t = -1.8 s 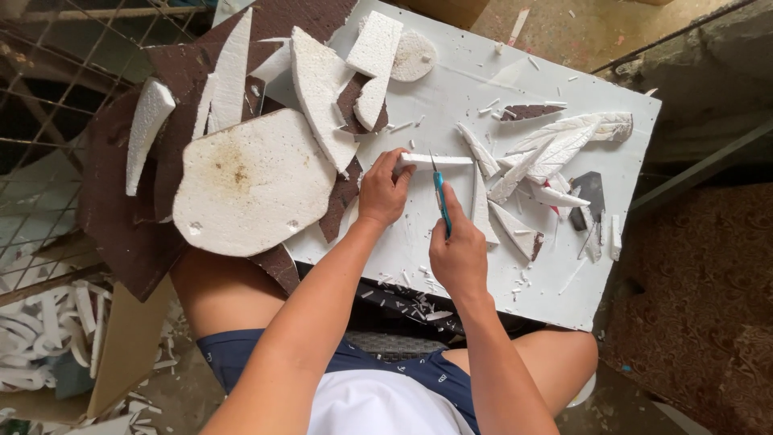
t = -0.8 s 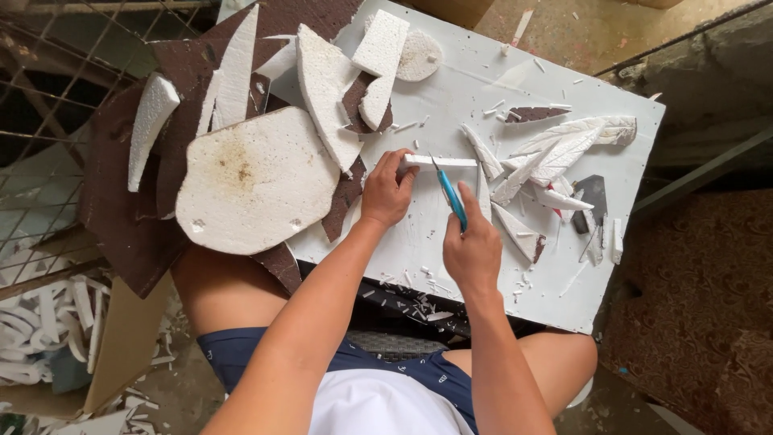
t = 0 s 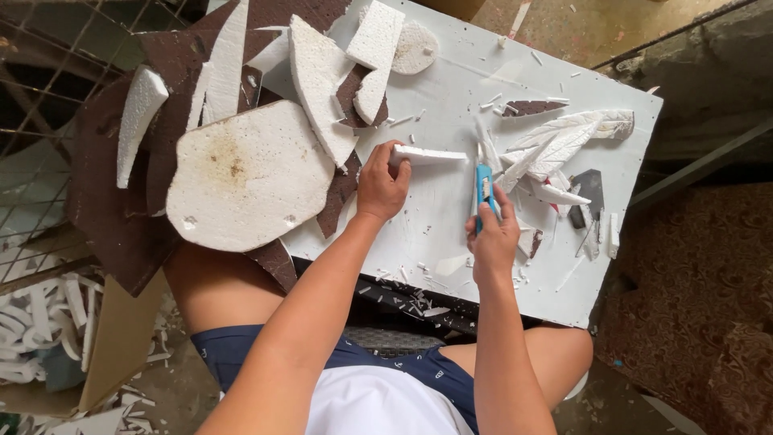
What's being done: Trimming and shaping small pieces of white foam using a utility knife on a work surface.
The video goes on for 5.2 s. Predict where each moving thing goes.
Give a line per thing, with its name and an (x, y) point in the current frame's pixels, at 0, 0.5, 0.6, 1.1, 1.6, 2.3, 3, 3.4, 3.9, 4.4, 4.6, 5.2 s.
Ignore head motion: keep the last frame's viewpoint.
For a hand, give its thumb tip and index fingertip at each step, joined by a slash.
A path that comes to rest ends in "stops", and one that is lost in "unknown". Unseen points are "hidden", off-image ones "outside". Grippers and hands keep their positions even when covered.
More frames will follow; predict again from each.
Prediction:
blue utility knife: (483, 187) (456, 191) (456, 191) (461, 192) (456, 184) (461, 195) (451, 192) (500, 195) (474, 231) (493, 237) (502, 237) (489, 234)
small triangular white foam piece: (426, 155) (427, 156) (427, 156) (426, 155) (427, 155) (428, 155) (428, 156) (425, 157) (428, 156) (436, 228) (452, 216) (424, 171)
left hand: (404, 160)/(401, 148) (407, 162)/(402, 150) (412, 165)/(403, 150) (411, 159)/(404, 149) (411, 159)/(404, 149) (411, 161)/(404, 150) (411, 162)/(405, 151) (412, 164)/(404, 153) (420, 160)/(406, 158) (428, 226)/(418, 221) (451, 204)/(446, 199) (429, 193)/(396, 174)
right hand: (486, 205)/(493, 185) (462, 210)/(464, 186) (461, 209)/(464, 185) (465, 212)/(467, 187) (460, 200)/(460, 177) (460, 218)/(462, 185) (456, 215)/(453, 184) (495, 216)/(506, 183) (466, 246)/(458, 257) (483, 247)/(470, 259) (492, 248)/(478, 256) (480, 247)/(470, 260)

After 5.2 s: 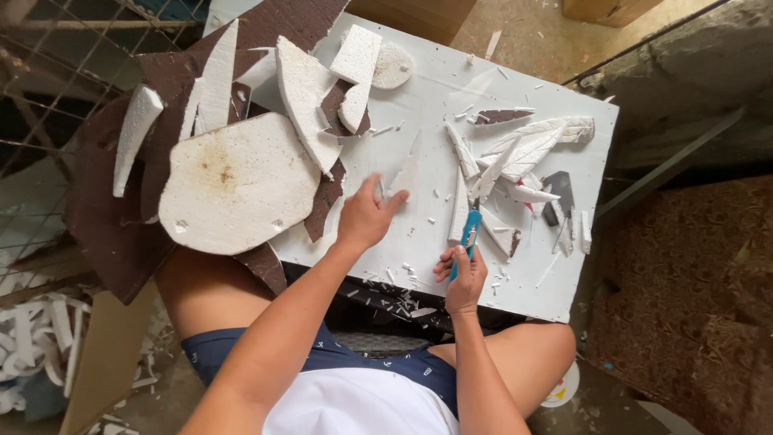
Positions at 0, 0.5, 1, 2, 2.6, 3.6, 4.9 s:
blue utility knife: (470, 232) (451, 234) (455, 234) (426, 169) (435, 185) (415, 203) (413, 201)
small triangular white foam piece: (406, 175) (412, 170) (412, 170) (411, 166) (412, 182) (404, 200) (403, 198)
left hand: (411, 193)/(381, 180) (439, 201)/(436, 196) (391, 210)/(397, 184) (399, 197)/(400, 184) (400, 213)/(404, 198) (394, 231)/(399, 215) (395, 228)/(394, 219)
right hand: (462, 245)/(454, 258) (446, 246)/(439, 261) (451, 247)/(443, 257) (426, 193)/(432, 168) (434, 206)/(442, 187) (419, 230)/(422, 201) (415, 227)/(417, 195)

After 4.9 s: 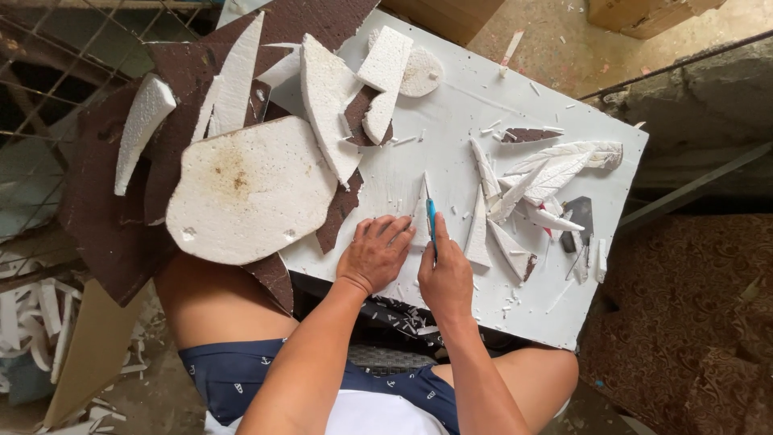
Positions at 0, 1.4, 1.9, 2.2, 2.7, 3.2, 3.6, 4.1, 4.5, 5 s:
blue utility knife: (431, 219) (424, 273) (424, 289) (447, 262) (438, 222) (437, 219) (432, 235) (427, 269) (426, 294) (447, 224)
right hand: (432, 246)/(437, 214) (421, 302)/(434, 269) (419, 318)/(433, 284) (446, 289)/(456, 258) (443, 248)/(447, 219) (443, 245)/(447, 217) (433, 263)/(439, 233) (426, 298)/(434, 267) (426, 324)/(433, 289) (433, 241)/(445, 229)

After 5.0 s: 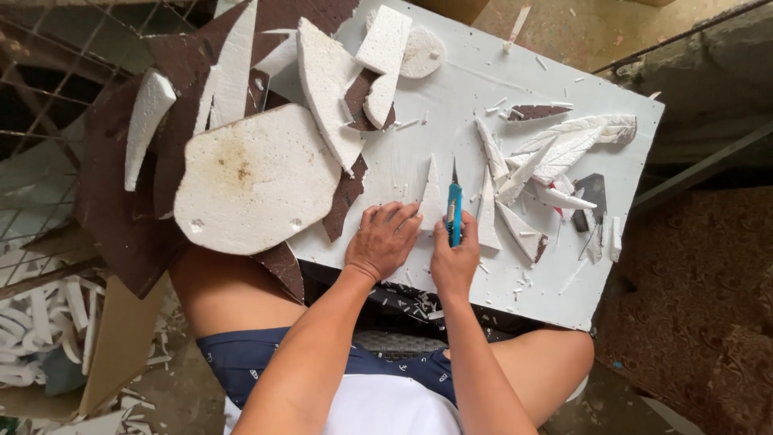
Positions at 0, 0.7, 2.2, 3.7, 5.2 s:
blue utility knife: (454, 207) (451, 160) (455, 189) (435, 205) (433, 217)
left hand: (417, 230)/(417, 221) (407, 220)/(416, 196) (416, 220)/(419, 190) stops
right hand: (441, 224)/(452, 212) (454, 180)/(451, 149) (452, 207)/(452, 194) (435, 225)/(444, 199) (432, 238)/(439, 207)

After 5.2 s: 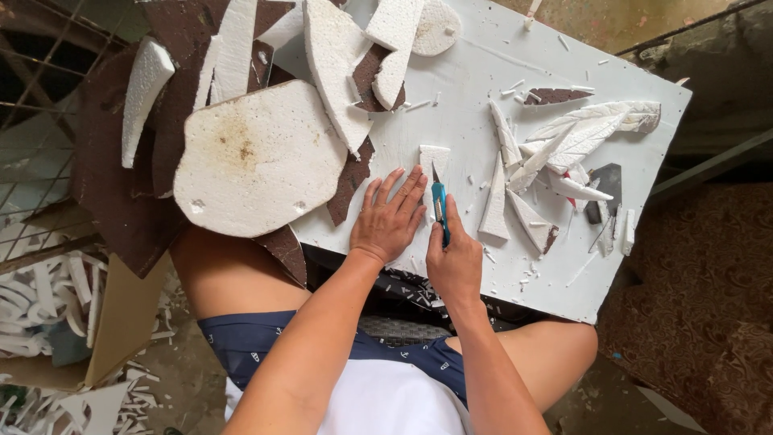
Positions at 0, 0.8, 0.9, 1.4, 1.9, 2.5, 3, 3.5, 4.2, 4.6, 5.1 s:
blue utility knife: (440, 205) (441, 219) (441, 221) (442, 229) (445, 240) (447, 254) (468, 219) (446, 193) (443, 194) (446, 210) (447, 227)
right hand: (438, 228)/(447, 196) (441, 242)/(448, 210) (441, 243)/(449, 211) (444, 251)/(450, 218) (446, 261)/(451, 229) (449, 274)/(451, 243) (467, 242)/(477, 209) (446, 213)/(454, 185) (443, 214)/(450, 184) (448, 231)/(453, 200) (452, 248)/(453, 217)

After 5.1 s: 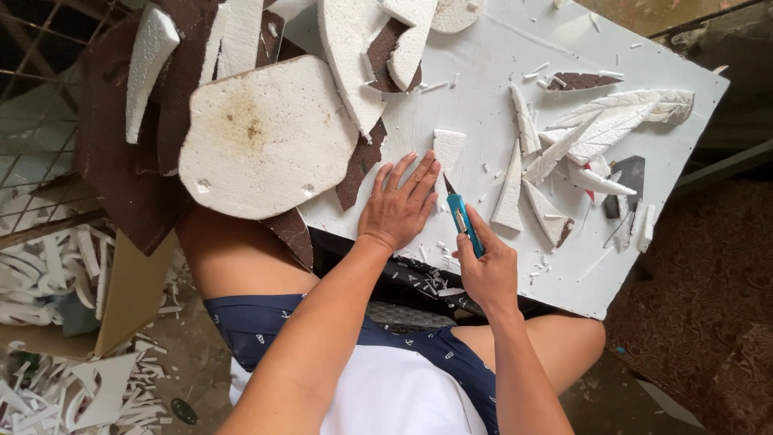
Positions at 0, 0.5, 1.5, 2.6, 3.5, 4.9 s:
blue utility knife: (460, 216) (463, 236) (460, 180) (460, 204) (483, 199) (478, 161)
right hand: (464, 238)/(467, 206) (468, 258)/(469, 227) (459, 200)/(470, 171) (459, 225)/(464, 194) (441, 221)/(463, 208) (472, 176)/(489, 147)

